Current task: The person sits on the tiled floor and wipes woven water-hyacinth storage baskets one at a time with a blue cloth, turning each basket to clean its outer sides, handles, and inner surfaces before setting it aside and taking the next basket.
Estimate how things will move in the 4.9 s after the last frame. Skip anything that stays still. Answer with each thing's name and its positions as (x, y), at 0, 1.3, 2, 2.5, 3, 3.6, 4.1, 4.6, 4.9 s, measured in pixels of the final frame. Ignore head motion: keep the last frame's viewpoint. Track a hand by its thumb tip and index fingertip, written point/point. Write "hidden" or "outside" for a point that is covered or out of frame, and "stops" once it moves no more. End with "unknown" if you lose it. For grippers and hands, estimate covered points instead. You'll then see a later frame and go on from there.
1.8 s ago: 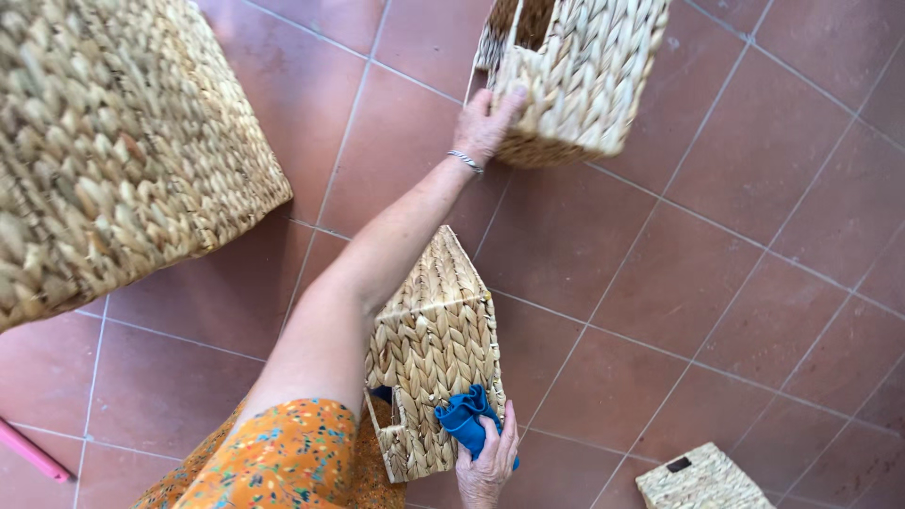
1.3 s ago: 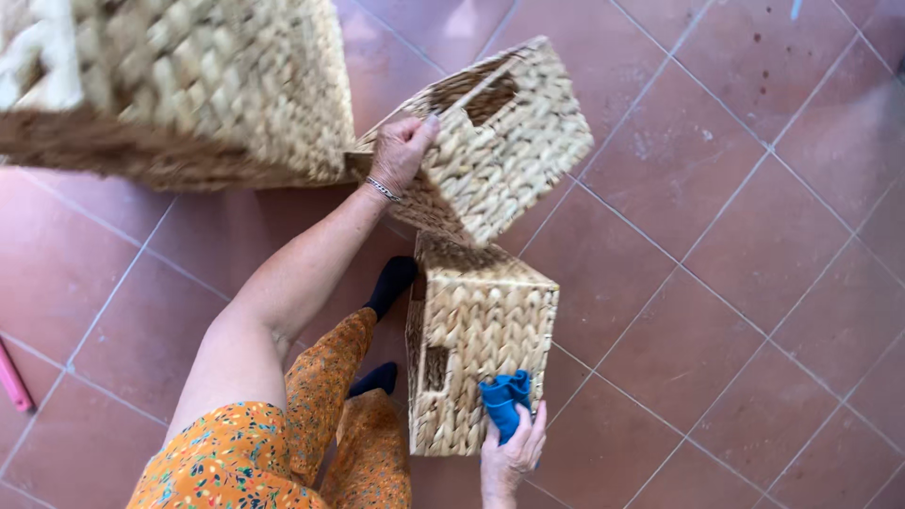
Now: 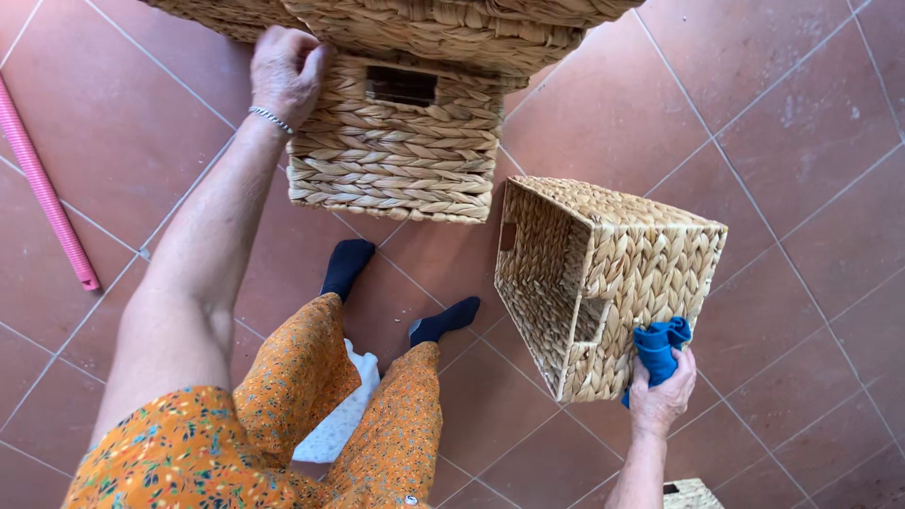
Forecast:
blue cloth: (658, 349) (623, 398) (520, 410) (439, 449) (539, 433) (530, 445) (444, 419) (387, 455) (561, 411)
woven water-hyacinth basket: (608, 283) (590, 337) (535, 350) (488, 458) (444, 393) (446, 411) (465, 425) (468, 431) (457, 408)
woven water-hyacinth basket: (396, 139) (392, 256) stops
left hand: (327, 39)/(319, 34) (490, 384)/(505, 348) (443, 301)/(441, 305) unknown
right hand: (637, 358)/(677, 348) (603, 399)/(640, 398) (490, 423)/(535, 421) (399, 454)/(431, 458) (502, 419)/(533, 432) (512, 439)/(542, 454) (460, 439)/(476, 442) (408, 463)/(412, 466) (542, 412)/(574, 423)

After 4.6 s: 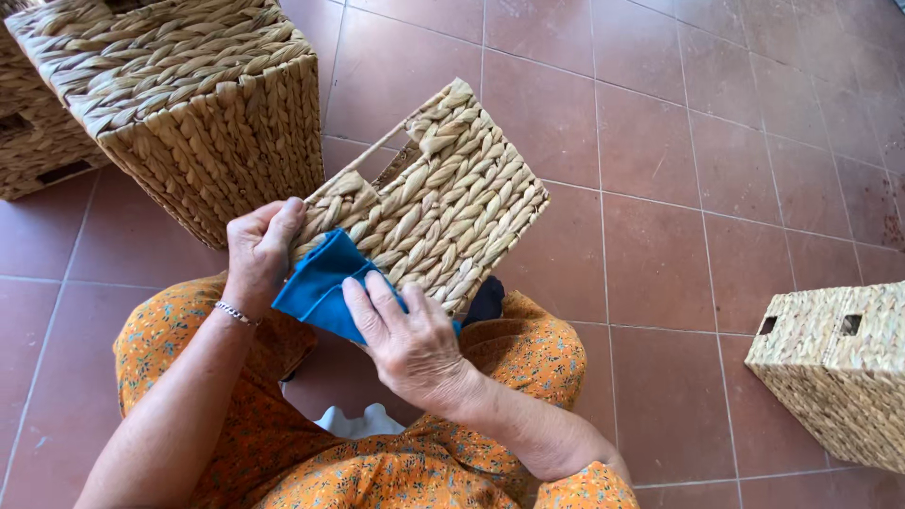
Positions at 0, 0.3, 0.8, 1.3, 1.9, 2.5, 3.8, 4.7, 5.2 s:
blue cloth: (332, 287) (488, 128) (347, 262) (354, 227) (452, 144) (493, 99) (431, 72) (412, 86) (425, 104)
woven water-hyacinth basket: (417, 212) (404, 234) (419, 207) (416, 201) (420, 223) (399, 218) (381, 186) (376, 168) (395, 182)
left hand: (299, 204)/(314, 217) (304, 223)/(318, 230) (294, 208)/(307, 218) (288, 198)/(302, 213) (316, 196)/(331, 212) (321, 175)/(335, 184) (302, 128)/(308, 123) (298, 119)/(315, 148) (312, 128)/(327, 150)
right hand: (382, 303)/(365, 260) (483, 162)/(507, 122) (410, 275)/(395, 234) (397, 255)/(391, 211) (455, 193)/(469, 145) (484, 122)/(507, 86) (430, 97)/(444, 62) (408, 126)/(418, 86) (437, 128)/(444, 89)

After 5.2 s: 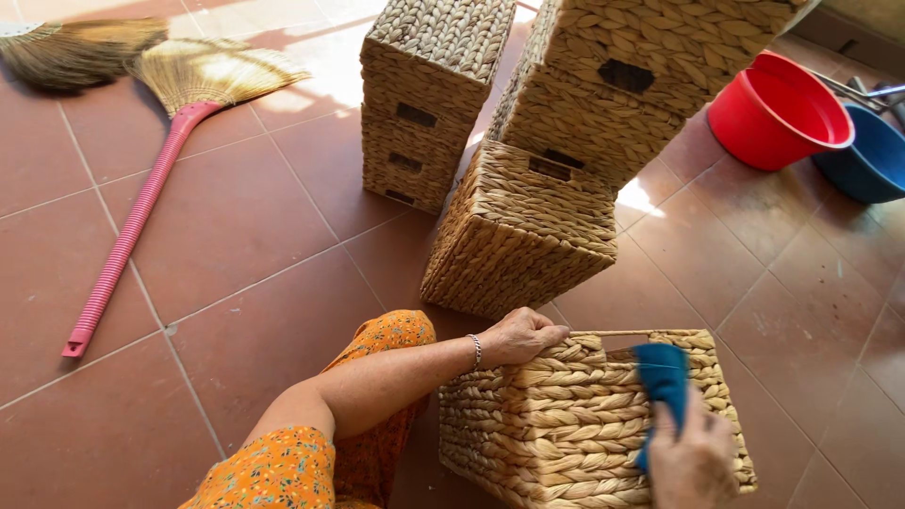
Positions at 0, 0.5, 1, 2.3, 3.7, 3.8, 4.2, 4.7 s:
blue cloth: (662, 385) (519, 403) (666, 396) (724, 496) outside outside (450, 480) (513, 451)
woven water-hyacinth basket: (587, 417) (605, 423) (588, 423) (571, 431) (579, 501) (576, 489) (553, 468) (546, 465)
left hand: (566, 332)/(557, 349) (564, 328)/(556, 340) (560, 331)/(554, 348) (505, 343)/(507, 362) (495, 430)/(478, 444) (470, 428)/(460, 441) (445, 411)/(441, 413) (448, 409)/(435, 425)
right hand: (657, 411)/(690, 390) (533, 442)/(559, 398) (642, 426)/(684, 410) (752, 486)/(742, 470) outside outside (481, 505)/(478, 478) (499, 505)/(520, 477)

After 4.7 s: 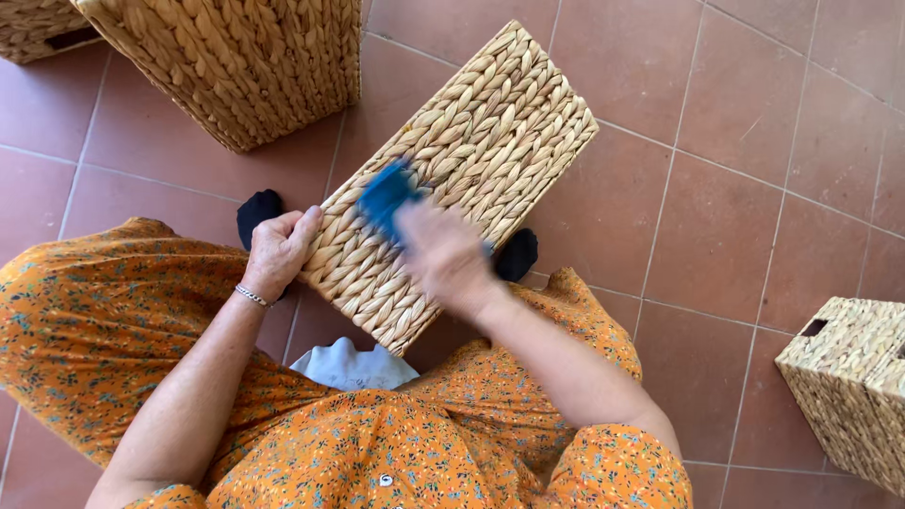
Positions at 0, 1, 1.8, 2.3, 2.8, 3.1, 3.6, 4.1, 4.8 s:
blue cloth: (392, 202) (333, 282) (339, 315) (434, 173) (507, 108) (462, 141) (445, 169) (325, 352) (333, 284)
woven water-hyacinth basket: (445, 187) (445, 198) (440, 197) (431, 203) stops
left hand: (318, 212)/(322, 233) (304, 224)/(302, 226) (311, 217)/(307, 230) (279, 194)/(298, 210) (306, 212)/(304, 227) (295, 202)/(303, 217) (311, 216)/(306, 224) (308, 215)/(302, 225) (272, 185)/(303, 209)
right hand: (412, 255)/(411, 219) (382, 285)/(353, 262) (392, 319)/(361, 300) (453, 220)/(452, 187) (514, 144)/(527, 106) (470, 181)/(480, 143) (487, 199)/(478, 172) (378, 352)/(355, 331) (388, 303)/(365, 277)

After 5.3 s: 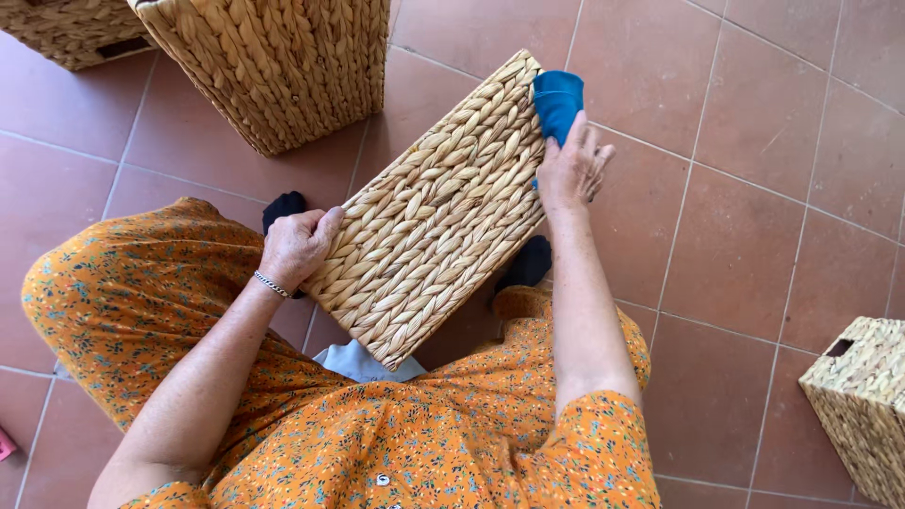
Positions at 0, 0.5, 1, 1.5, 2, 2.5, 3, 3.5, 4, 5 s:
blue cloth: (557, 107) (369, 308) (488, 178) (448, 201) (549, 135) (379, 329) (446, 232) (451, 235) (546, 156) (556, 140)
left hand: (337, 208)/(328, 225) (323, 202)/(320, 219) (316, 209)/(309, 222) (321, 207)/(315, 220) (326, 200)/(324, 211) (327, 199)/(324, 209) (323, 206)/(318, 221) (319, 210)/(310, 228) (318, 211)/(310, 228) (304, 199)/(321, 222)
right hand: (539, 135)/(571, 95) (421, 306)/(394, 288) (499, 214)/(510, 176) (454, 250)/(466, 190) (540, 171)/(558, 123) (414, 348)/(393, 291) (473, 258)/(469, 226) (482, 290)/(475, 221) (545, 193)/(581, 155) (536, 174)/(559, 148)

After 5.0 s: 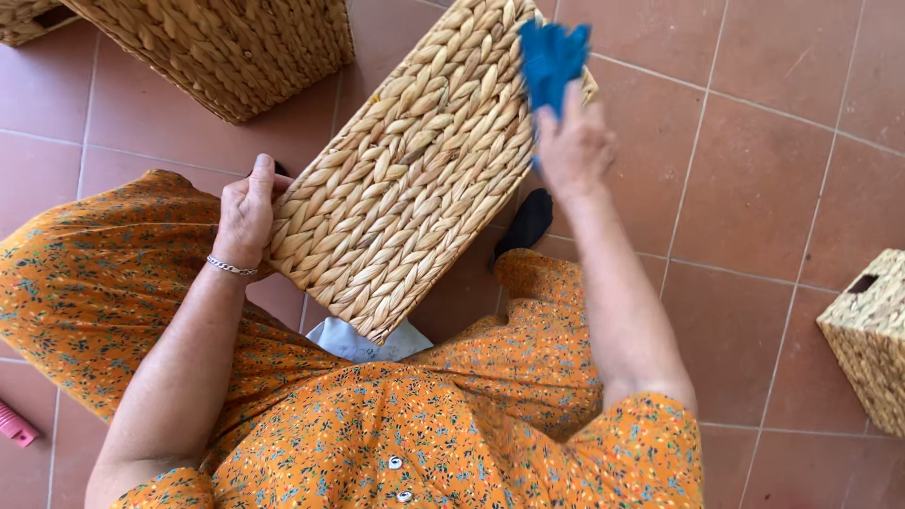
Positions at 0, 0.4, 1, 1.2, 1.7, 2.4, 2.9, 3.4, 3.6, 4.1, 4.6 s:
blue cloth: (553, 66) (325, 245) (379, 188) (354, 294) (505, 116) (348, 272) (418, 147) (487, 97) (564, 74) (479, 117) (712, 89)
woven water-hyacinth basket: (424, 163) (437, 155) (434, 160) (434, 158) (426, 168) (437, 158) (433, 166) (431, 167) (423, 171) (424, 183) (462, 195)
left hand: (269, 158)/(295, 184) (266, 156)/(304, 185) (275, 160)/(300, 185) (288, 171)/(297, 191) (290, 178)/(286, 184) (298, 178)/(293, 190) (296, 180)/(293, 194) (298, 182)/(297, 194) (305, 167)/(303, 169) (430, 32)/(418, 52) (476, 50)/(472, 76)
right hand: (531, 110)/(557, 76) (395, 231)/(366, 209) (419, 233)/(420, 202) (417, 287)/(401, 264) (503, 164)/(552, 107) (404, 257)/(387, 243) (437, 193)/(446, 174) (500, 138)/(522, 99) (542, 104)/(575, 78) (488, 156)/(509, 118) (716, 88)/(729, 83)

